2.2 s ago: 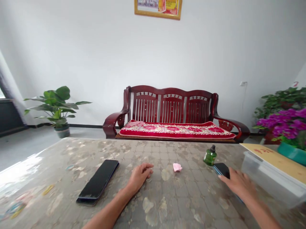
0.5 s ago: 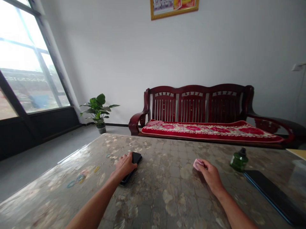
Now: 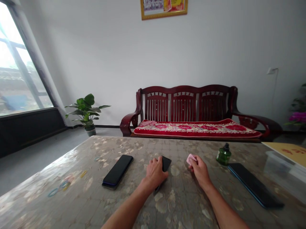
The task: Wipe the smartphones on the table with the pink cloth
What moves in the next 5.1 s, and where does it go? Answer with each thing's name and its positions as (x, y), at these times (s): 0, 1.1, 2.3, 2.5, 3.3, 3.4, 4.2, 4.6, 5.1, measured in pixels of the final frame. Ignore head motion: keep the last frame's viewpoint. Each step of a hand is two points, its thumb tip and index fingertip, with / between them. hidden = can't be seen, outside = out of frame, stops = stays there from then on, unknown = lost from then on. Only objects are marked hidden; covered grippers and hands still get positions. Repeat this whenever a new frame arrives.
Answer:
pink cloth: (191, 159) (185, 160) (175, 163) (173, 164) (168, 164) (168, 162) (166, 169) (170, 161) (173, 161)
teal-backed smartphone: (161, 172) (166, 174) (171, 177) (171, 177) (171, 180) (171, 180) (171, 180) (172, 177) (172, 175)
left hand: (164, 172)/(161, 159) (162, 192)/(164, 172) (168, 198)/(170, 180) (167, 198)/(171, 182) (167, 197)/(170, 190) (167, 197)/(169, 192) (168, 195)/(170, 192) (168, 194)/(171, 184) (166, 191)/(171, 182)
right hand: (191, 158)/(189, 157) (184, 160)/(182, 158) (177, 163)/(174, 165) (176, 164)/(173, 168) (171, 165)/(167, 167) (171, 163)/(167, 164) (171, 170)/(166, 172) (174, 162)/(169, 163) (176, 162)/(172, 164)

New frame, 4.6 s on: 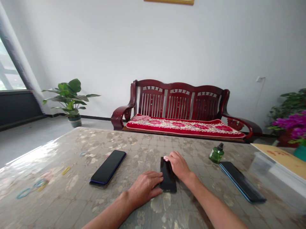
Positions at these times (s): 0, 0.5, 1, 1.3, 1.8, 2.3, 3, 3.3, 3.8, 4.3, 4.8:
pink cloth: (166, 158) (168, 159) (168, 161) (166, 167) (161, 161) (160, 161) (167, 171) (167, 161) (162, 160) (165, 160) (165, 161)
left hand: (162, 192)/(166, 182) (161, 189)/(165, 180) (161, 188)/(165, 181) (162, 189)/(164, 184) (162, 187)/(162, 184) (162, 188)/(161, 184) (162, 187)/(162, 184) (161, 185)/(162, 181) stops
right hand: (169, 160)/(164, 161) (171, 160)/(167, 161) (172, 162)/(167, 164) (171, 168)/(166, 170) (165, 162)/(161, 165) (164, 162)/(161, 165) (172, 171)/(167, 173) (171, 162)/(166, 165) (165, 161)/(162, 165) (169, 161)/(165, 164) (169, 164)/(165, 167)

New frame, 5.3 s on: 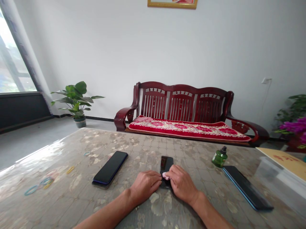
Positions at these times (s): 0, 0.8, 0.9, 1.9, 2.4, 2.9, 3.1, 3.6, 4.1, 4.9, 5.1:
pink cloth: (165, 176) (168, 177) (169, 176) (167, 167) (164, 163) (165, 165) (165, 166) (165, 166) (163, 166) (171, 172) (168, 173)
teal-backed smartphone: (166, 172) (167, 173) (166, 172) (160, 173) (162, 176) (162, 176) (162, 176) (162, 176) (162, 176) (162, 174) (160, 173)
left hand: (160, 180)/(163, 182) (163, 166)/(175, 166) (161, 164)/(170, 163) (156, 177)/(157, 167) (168, 170)/(167, 169) (169, 167)/(167, 168) (171, 171)/(169, 168) (168, 166)/(167, 167) unknown
right hand: (171, 176)/(165, 178) (172, 177)/(167, 180) (175, 176)/(169, 179) (167, 167)/(164, 166) (169, 170)/(163, 162) (169, 165)/(165, 162) (169, 165)/(166, 165) (169, 168)/(165, 167) (165, 172)/(162, 169) (173, 173)/(172, 176) (171, 175)/(168, 177)

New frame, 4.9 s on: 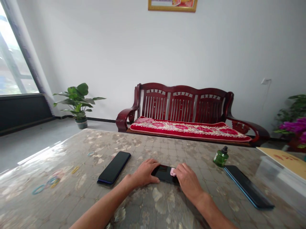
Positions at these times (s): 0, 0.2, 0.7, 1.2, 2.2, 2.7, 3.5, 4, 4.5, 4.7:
pink cloth: (173, 172) (170, 173) (175, 172) (170, 173) (173, 167) (174, 169) (178, 163) (176, 159) (173, 158) (159, 163)
teal-backed smartphone: (164, 174) (163, 173) (164, 169) (164, 170) (162, 169) (162, 170) (166, 170) (165, 168) (162, 165) (164, 164)
left hand: (159, 184)/(161, 166) (158, 182)/(160, 167) (160, 177)/(161, 164) (158, 177)/(160, 163) (156, 177)/(155, 165) (156, 177)/(155, 164) (157, 178)/(161, 166) (158, 170)/(156, 170) (157, 167)/(155, 169) (157, 166)/(154, 170)
right hand: (176, 173)/(174, 176) (174, 175)/(171, 177) (178, 172)/(176, 175) (175, 172)/(171, 175) (175, 168)/(171, 170) (175, 170)/(172, 172) (180, 163)/(175, 162) (177, 158)/(175, 156) (175, 160)/(171, 159) (162, 164)/(159, 163)

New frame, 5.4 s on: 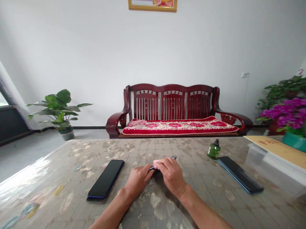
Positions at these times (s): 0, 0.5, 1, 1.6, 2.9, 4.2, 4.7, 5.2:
pink cloth: (156, 164) (174, 153) (176, 157) (170, 158) (168, 163) (166, 163) (165, 161) (161, 164)
teal-backed smartphone: (159, 166) (160, 166) (162, 168) (164, 173) (167, 177) stops
left hand: (152, 169)/(150, 173) (151, 169)/(150, 174) (153, 170)/(154, 172) (158, 188)/(163, 175) (167, 194)/(165, 188) (169, 199)/(165, 192) (169, 197)/(165, 190) (169, 195)/(164, 190)
right hand: (159, 166)/(155, 165) (177, 155)/(173, 153) (176, 155)/(173, 156) (173, 159)/(168, 158) (170, 164)/(167, 167) (167, 163)/(165, 169) (168, 162)/(165, 167) (164, 165)/(161, 169)

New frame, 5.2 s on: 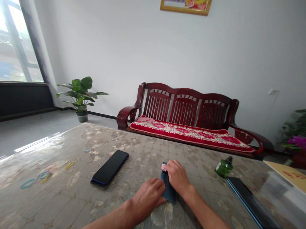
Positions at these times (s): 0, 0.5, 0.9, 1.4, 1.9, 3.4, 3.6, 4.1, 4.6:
pink cloth: (164, 167) (167, 163) (171, 164) (167, 173) (173, 163) (170, 164) (172, 165) (169, 166) (170, 172)
teal-backed smartphone: (168, 183) (168, 183) (168, 182) (166, 178) (166, 176) (163, 170) (164, 170) (163, 168) (164, 173)
left hand: (167, 202)/(163, 195) (165, 203)/(163, 195) (165, 201)/(163, 195) (162, 193)/(162, 187) (167, 194)/(163, 181) (157, 182)/(160, 179) (159, 185)/(161, 182) (159, 183)/(163, 178) (159, 186)/(165, 186)
right hand: (167, 169)/(163, 172) (167, 165)/(166, 165) (170, 164)/(169, 165) (171, 174)/(164, 176) (175, 164)/(172, 162) (172, 165)/(168, 162) (173, 165)/(170, 162) (171, 167)/(167, 166) (172, 172)/(167, 171)

